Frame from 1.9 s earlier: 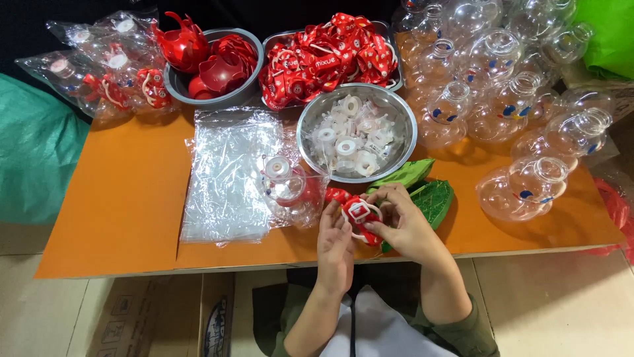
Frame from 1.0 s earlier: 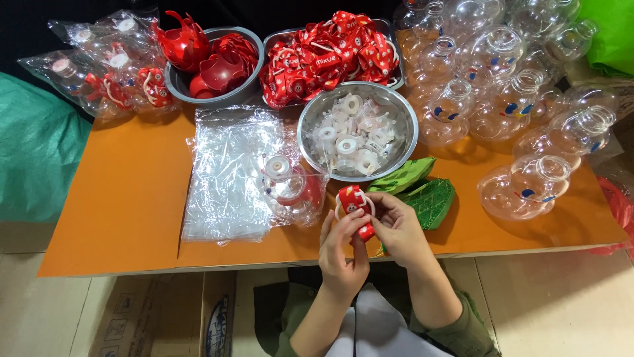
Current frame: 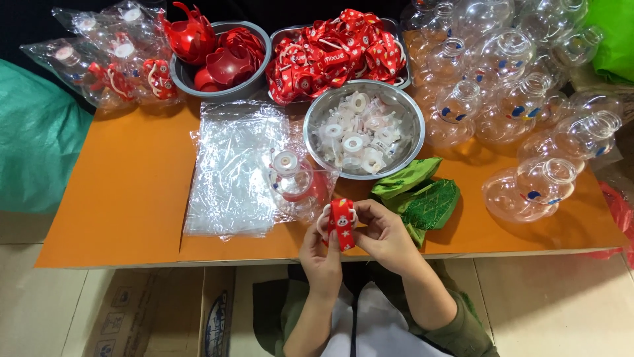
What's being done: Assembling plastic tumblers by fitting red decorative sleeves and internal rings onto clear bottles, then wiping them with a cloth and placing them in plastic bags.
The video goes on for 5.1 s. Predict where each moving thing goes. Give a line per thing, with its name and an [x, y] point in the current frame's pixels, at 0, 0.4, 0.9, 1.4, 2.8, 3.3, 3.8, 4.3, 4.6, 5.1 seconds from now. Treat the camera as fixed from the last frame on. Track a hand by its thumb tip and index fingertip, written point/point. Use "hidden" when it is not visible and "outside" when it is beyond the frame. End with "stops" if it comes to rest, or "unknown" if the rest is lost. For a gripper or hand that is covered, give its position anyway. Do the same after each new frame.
red patterned lanyard with white cord: [342, 222] [330, 218] [339, 242] [362, 229] [320, 204] [317, 209] [318, 211] [312, 207] [317, 206] [338, 202]
capped bottle in clear plastic bag: [297, 183] [297, 183] [297, 183] [297, 183] [291, 170] [288, 167] [289, 171] [291, 177] [297, 177] [313, 188]
left hand: [337, 232]/[330, 217] [309, 235]/[325, 216] [332, 248]/[348, 215] [308, 224]/[304, 203] [311, 180]/[311, 187] [310, 181]/[309, 185] [314, 182]/[311, 186] [312, 179]/[307, 179] [317, 176]/[312, 178] [262, 155]/[242, 132]
right hand: [345, 234]/[344, 212] [342, 225]/[338, 210] [355, 236]/[338, 196] [375, 231]/[377, 204] [313, 190]/[327, 186] [319, 198]/[323, 198] [321, 196]/[331, 198] [330, 171]/[327, 155] [327, 202]/[362, 152] [373, 164]/[359, 160]

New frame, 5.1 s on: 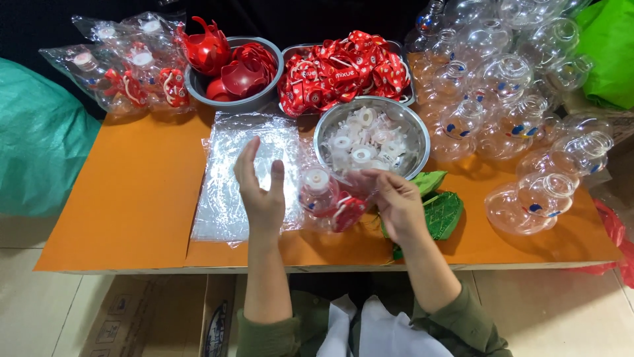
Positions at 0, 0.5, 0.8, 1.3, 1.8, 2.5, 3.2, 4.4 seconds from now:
red patterned lanyard with white cord: [347, 212] [358, 211] [355, 214] [360, 212] [365, 224] [374, 228] [379, 228] [378, 233]
capped bottle in clear plastic bag: [323, 198] [328, 201] [324, 204] [330, 206] [337, 219] [345, 224] [349, 229] [351, 233]
left hand: [279, 163]/[258, 141] [299, 166]/[307, 171] [283, 173]/[295, 176] [289, 175]/[301, 185] [295, 186]/[305, 188] [321, 199]/[327, 205] [312, 196]/[325, 209] [315, 204]/[320, 223]
right hand: [382, 176]/[369, 172] [385, 166]/[373, 165] [374, 183]/[366, 161] [374, 167]/[368, 176] [354, 185]/[352, 189] [368, 192]/[367, 196] [391, 184]/[390, 200] [400, 193]/[402, 214]

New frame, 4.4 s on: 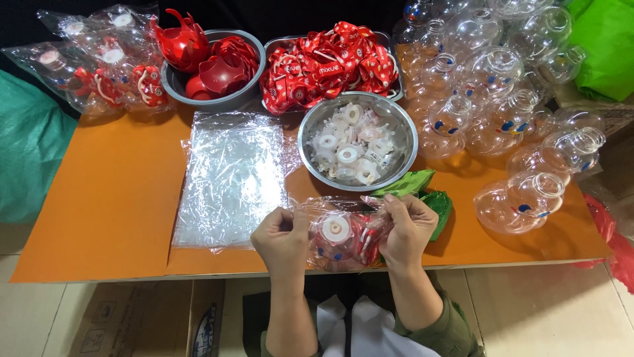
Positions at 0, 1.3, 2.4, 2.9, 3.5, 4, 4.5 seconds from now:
red patterned lanyard with white cord: [369, 238] [372, 248] [377, 242] [380, 239] [378, 245] [377, 248] [358, 252]
capped bottle in clear plastic bag: [341, 238] [340, 244] [346, 242] [351, 239] [347, 241] [347, 244] [322, 243]
left hand: [302, 209]/[308, 229] [300, 218]/[304, 234] [299, 219]/[307, 237] [324, 240]/[310, 215] [305, 229]/[300, 224] [318, 234]/[321, 220] [290, 215]/[297, 208]
right hand: [391, 195]/[393, 217] [402, 230]/[404, 243] [417, 213]/[403, 226] [419, 196]/[406, 203] [418, 213]/[427, 218] [402, 224]/[387, 216] [385, 212]/[368, 205]

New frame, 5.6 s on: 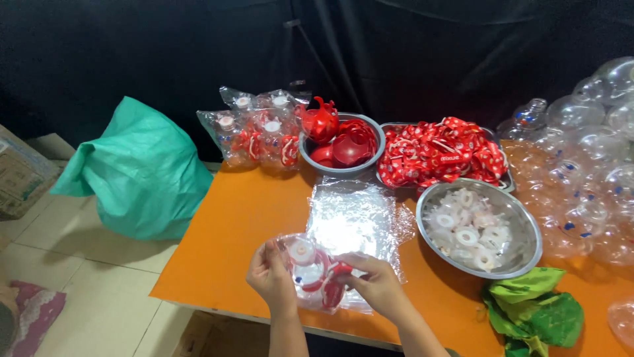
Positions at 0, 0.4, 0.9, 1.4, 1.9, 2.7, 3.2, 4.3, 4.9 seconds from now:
red patterned lanyard with white cord: [335, 284] [284, 222] [243, 177] [238, 168] [237, 169] [262, 165] stops
capped bottle in clear plastic bag: [311, 273] [262, 210] [226, 170] [223, 163] [221, 164] [248, 157] stops
clear snowman-shaped bottle: [623, 322] [623, 322] [623, 322] [623, 322] [623, 322] [623, 322] [623, 322] [622, 314] [499, 291]
left hand: [269, 241]/[283, 260] [231, 213]/[235, 206] [237, 189]/[225, 196] [235, 187]/[219, 192] [232, 190]/[215, 194] [265, 221]/[257, 222] [360, 249]/[363, 239] outside/[622, 277] [528, 281]/[517, 258]
right hand: [337, 275]/[332, 268] [296, 217]/[295, 211] [251, 174]/[250, 166] [241, 171]/[248, 162] [238, 180]/[245, 168] [304, 226]/[308, 214] [432, 291]/[429, 268] outside [608, 327]/[604, 278]

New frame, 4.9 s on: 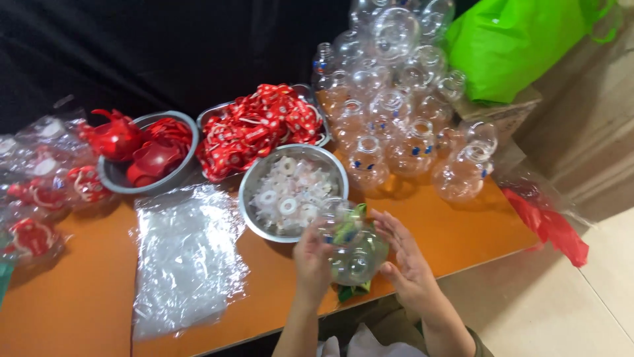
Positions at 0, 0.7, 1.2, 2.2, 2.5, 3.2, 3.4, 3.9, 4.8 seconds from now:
clear snowman-shaped bottle: [349, 243] [280, 252] [289, 254] [268, 215] [258, 213] [268, 227] [256, 224] [281, 224] [282, 220]
green cloth: [353, 260] [336, 260] [312, 264] [270, 209] [257, 223] [269, 217] [259, 225] [284, 212] [284, 210]
left hand: [329, 245]/[330, 219] [223, 255]/[253, 233] [233, 249]/[259, 229] [241, 227]/[244, 198] [220, 228]/[238, 198] [226, 238]/[244, 202] [222, 238]/[229, 204] [236, 235]/[253, 201] [244, 237]/[254, 198]
right hand: [383, 265]/[384, 215] [340, 267]/[349, 261] [318, 261]/[326, 258] [267, 199]/[266, 189] [252, 238]/[252, 225] [270, 217]/[271, 199] [256, 243]/[255, 234] [297, 207]/[294, 191] [291, 195]/[282, 190]

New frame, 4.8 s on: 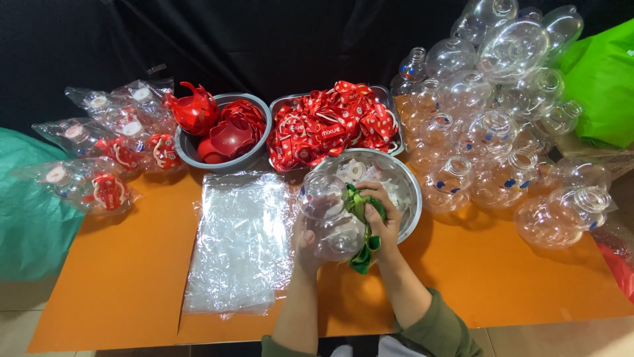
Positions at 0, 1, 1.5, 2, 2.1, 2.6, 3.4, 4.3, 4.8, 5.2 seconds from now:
clear snowman-shaped bottle: [330, 220] [295, 205] [301, 202] [299, 205] [298, 204] [308, 208] [314, 212] [308, 227] [301, 215] [316, 229]
green cloth: [364, 220] [315, 229] [319, 233] [332, 223] [332, 222] [345, 225] [342, 229] [348, 228] [333, 236] [352, 225]
left hand: [310, 238]/[321, 197] [274, 216]/[300, 196] [308, 209]/[297, 204] [273, 219]/[304, 196] [272, 217]/[302, 192] [283, 219]/[311, 192] [294, 224]/[299, 191] [280, 218]/[310, 202] [278, 217]/[302, 192] [296, 212]/[312, 202]
right hand: [370, 204]/[359, 197] [303, 251]/[305, 240] [304, 259]/[306, 248] [334, 236]/[335, 217] [328, 238]/[329, 224] [351, 237]/[350, 213] [335, 237]/[334, 230] [357, 217]/[347, 209] [328, 252]/[327, 240] [369, 206]/[357, 200]

